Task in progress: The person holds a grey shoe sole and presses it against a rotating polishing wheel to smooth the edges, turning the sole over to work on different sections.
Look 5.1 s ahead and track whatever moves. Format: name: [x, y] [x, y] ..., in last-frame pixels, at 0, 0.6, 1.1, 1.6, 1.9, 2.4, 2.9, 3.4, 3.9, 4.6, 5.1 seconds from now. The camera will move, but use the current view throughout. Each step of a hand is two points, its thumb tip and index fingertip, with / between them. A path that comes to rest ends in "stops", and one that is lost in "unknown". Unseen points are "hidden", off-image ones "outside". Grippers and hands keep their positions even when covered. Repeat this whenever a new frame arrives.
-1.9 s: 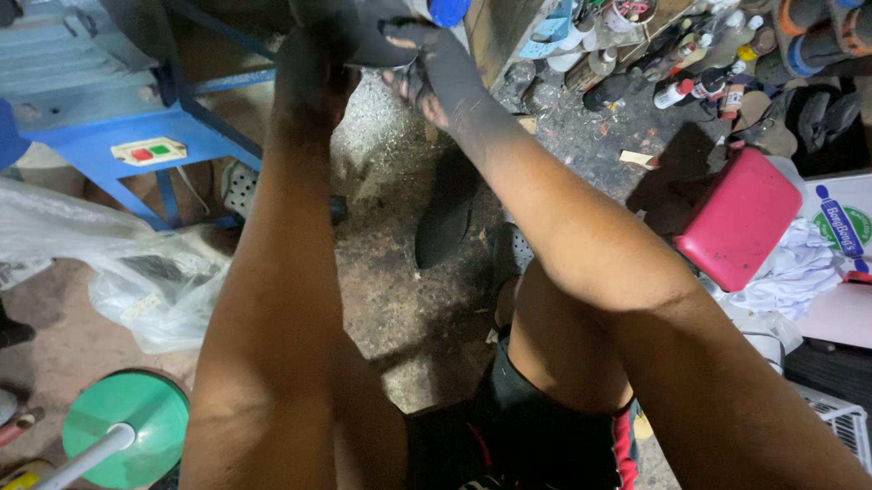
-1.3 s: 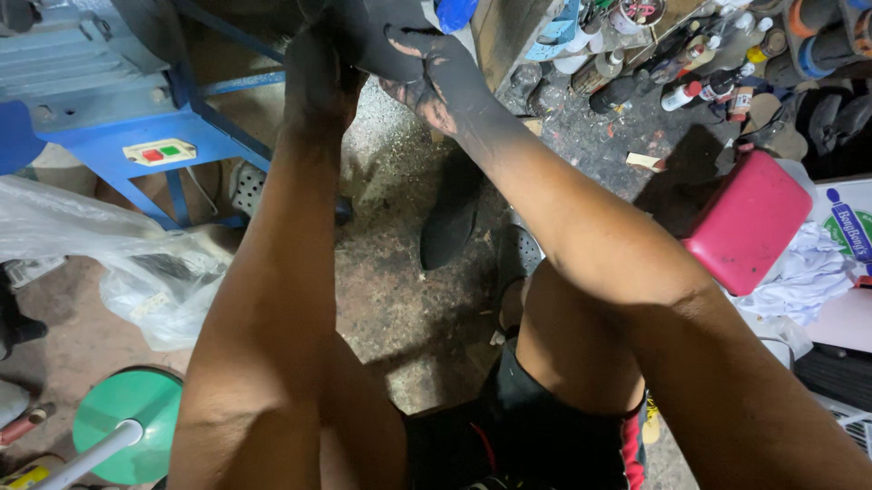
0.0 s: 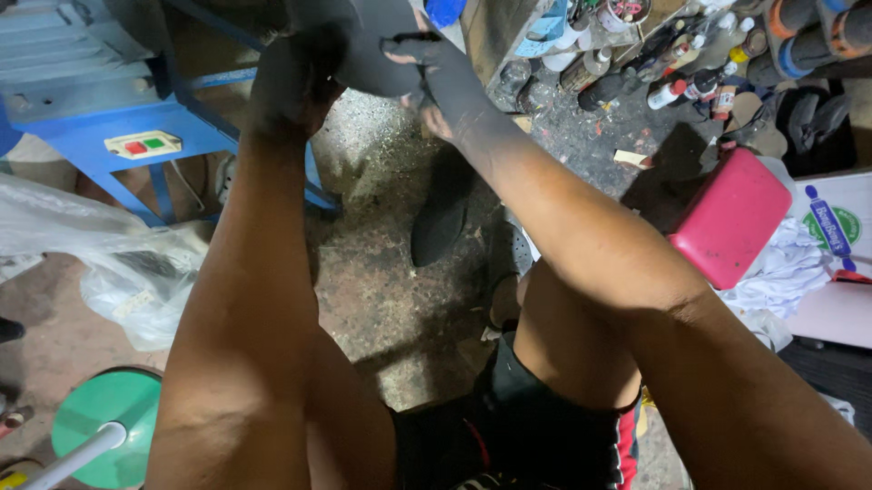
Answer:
dark grey shoe sole: [373, 49] [372, 28] [371, 47] [372, 47] [364, 41] [369, 53] [378, 40] [380, 58] [376, 54] [384, 67] [398, 39]
left hand: [350, 77]/[349, 52] [364, 24]/outside [346, 35]/[346, 7] [322, 14]/outside [347, 29]/[333, 7] [353, 43]/[345, 26] [352, 24]/[340, 6] [372, 52]/[359, 36] [343, 27]/[335, 8] [360, 47]/[353, 39] [350, 19]/[352, 13]
right hand: [388, 47]/[392, 38] [386, 2]/[387, 31] [389, 30]/[378, 45] [392, 34]/[389, 31] [385, 23]/[377, 40] [386, 43]/[388, 40] [396, 23]/[394, 44] [404, 53]/[399, 38] [391, 22]/[386, 30] [400, 49]/[396, 35] [403, 27]/[403, 21]

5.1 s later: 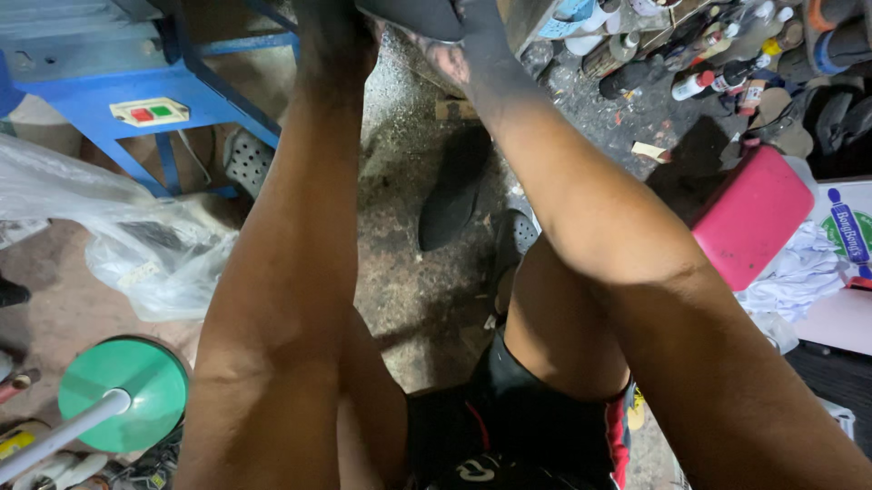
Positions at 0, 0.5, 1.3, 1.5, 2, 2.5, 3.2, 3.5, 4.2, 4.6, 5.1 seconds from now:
dark grey shoe sole: [413, 16] [404, 56] [400, 50] [402, 57] [420, 34] [413, 57] [398, 50] [397, 63] [419, 46] [423, 55] [399, 35]
left hand: outside [361, 24]/[361, 12] [348, 10]/[346, 7] [348, 22]/[351, 11] [357, 5]/outside [358, 28]/[358, 14] outside [342, 20]/[340, 13] [367, 3]/[363, 1] [368, 11]/[362, 10] outside/[337, 1]
right hand: [420, 3]/outside [418, 41]/[418, 7] [418, 15]/[406, 8] [418, 16]/[402, 15] [424, 7]/[414, 13] [436, 37]/[429, 29] [412, 14]/[399, 10] [415, 24]/[399, 17] [390, 34]/[388, 36] [414, 26]/[415, 36] [418, 13]/[422, 39]

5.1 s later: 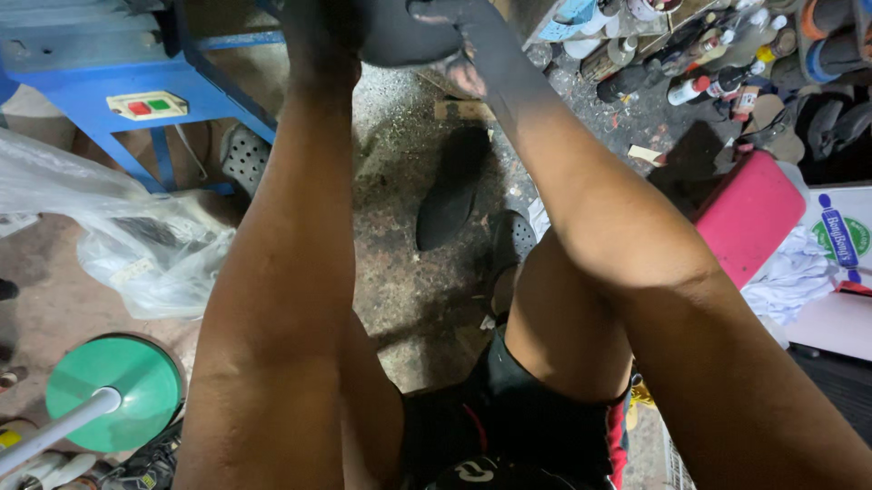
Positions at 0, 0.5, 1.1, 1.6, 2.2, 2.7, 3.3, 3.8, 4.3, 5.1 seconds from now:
dark grey shoe sole: [403, 33] [391, 14] [390, 26] [391, 19] [391, 22] [394, 21] [396, 8] [395, 12] [389, 17] [392, 21]
left hand: outside outside outside outside outside outside outside outside [365, 4]/[364, 0] outside
right hand: [423, 10]/[427, 37] outside/[402, 11] [416, 5]/[408, 3] [411, 8]/[405, 18] outside [411, 14]/[423, 2] outside/[403, 1] [416, 5]/[411, 7] [410, 5]/[410, 2] [408, 5]/[397, 8]

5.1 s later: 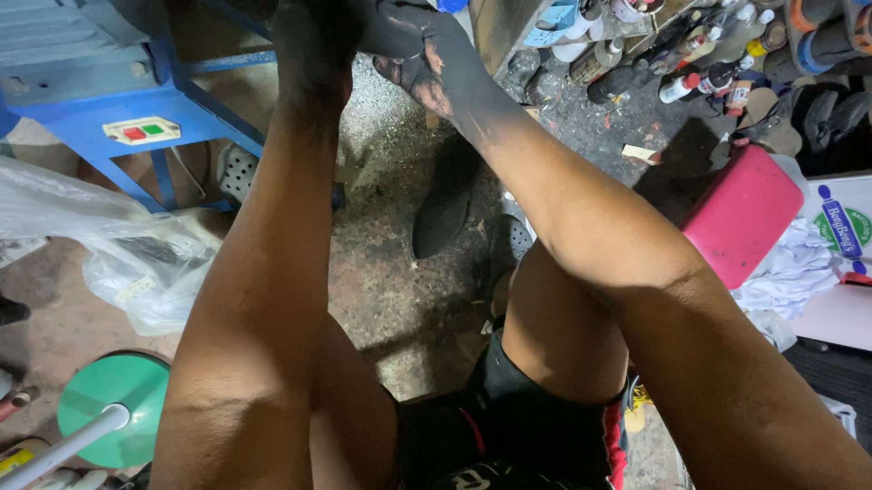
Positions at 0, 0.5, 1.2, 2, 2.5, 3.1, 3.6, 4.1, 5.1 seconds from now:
dark grey shoe sole: [379, 30] [372, 30] [383, 36] [378, 30] [386, 39] [379, 53] [393, 48] [392, 57] [390, 55]
left hand: [354, 6]/[356, 6] [332, 5]/outside [331, 10]/[339, 6] [337, 5]/[333, 2] [329, 1]/[329, 1] [317, 9]/[323, 5] unknown
right hand: [392, 14]/[382, 17] [387, 18]/[384, 21] [401, 20]/[391, 36] [398, 5]/[390, 34] [403, 11]/[389, 31] [404, 35]/[402, 49] [400, 25]/[396, 38] [407, 31]/[404, 40] [392, 19]/[383, 13]

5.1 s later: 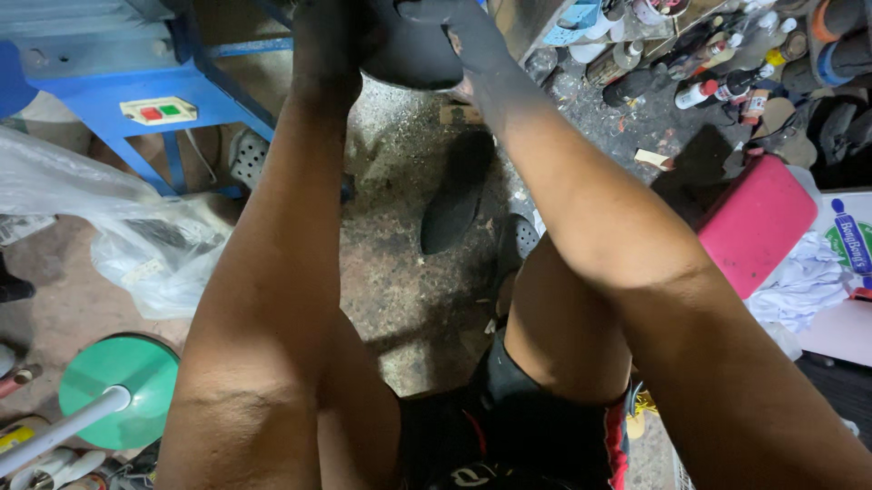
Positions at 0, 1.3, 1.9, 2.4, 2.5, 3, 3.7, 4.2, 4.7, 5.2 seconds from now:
dark grey shoe sole: [409, 49] [419, 57] [426, 52] [425, 66] [420, 67] [424, 64] [425, 65] [418, 73] [417, 72] [425, 72]
left hand: outside [375, 30]/[366, 3] outside outside/[389, 5] outside/[378, 1] outside outside [366, 13]/[367, 7] outside outside
right hand: [415, 12]/[405, 6] [433, 23]/[417, 18] [414, 19]/[397, 10] [426, 33]/[408, 21] [429, 38]/[412, 23] [413, 27]/[399, 16] [418, 18]/[399, 18] [432, 6]/[417, 13] [422, 13]/[409, 10] [411, 6]/[388, 11]

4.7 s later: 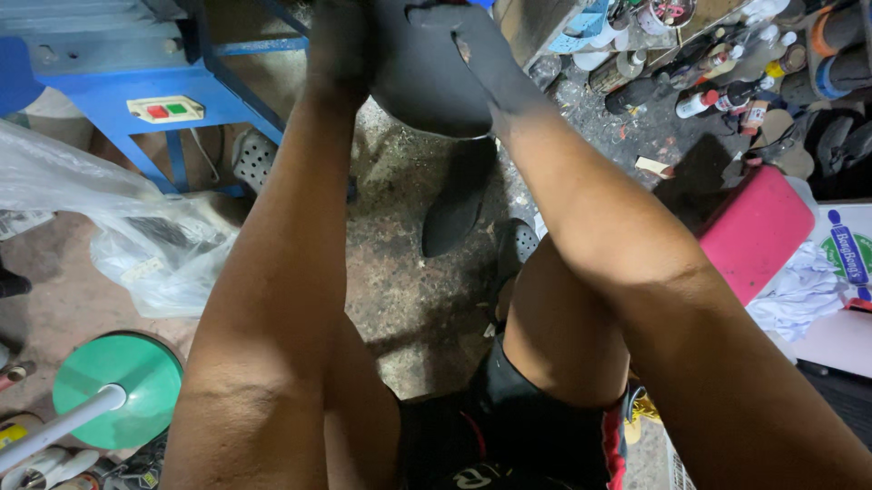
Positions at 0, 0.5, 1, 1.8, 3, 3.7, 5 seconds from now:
dark grey shoe sole: [422, 73] [430, 74] [429, 82] [430, 71] [420, 67] [438, 58] [435, 80]
left hand: outside outside outside/[396, 6] [390, 5]/[391, 9] [366, 5]/[382, 5] [384, 3]/[395, 11] [393, 6]/[387, 1]
right hand: [429, 14]/[415, 12] [418, 7]/[395, 12] [431, 21]/[399, 18] [409, 16]/[388, 21] [423, 11]/[418, 13] [403, 22]/[395, 34] [407, 13]/[399, 31]

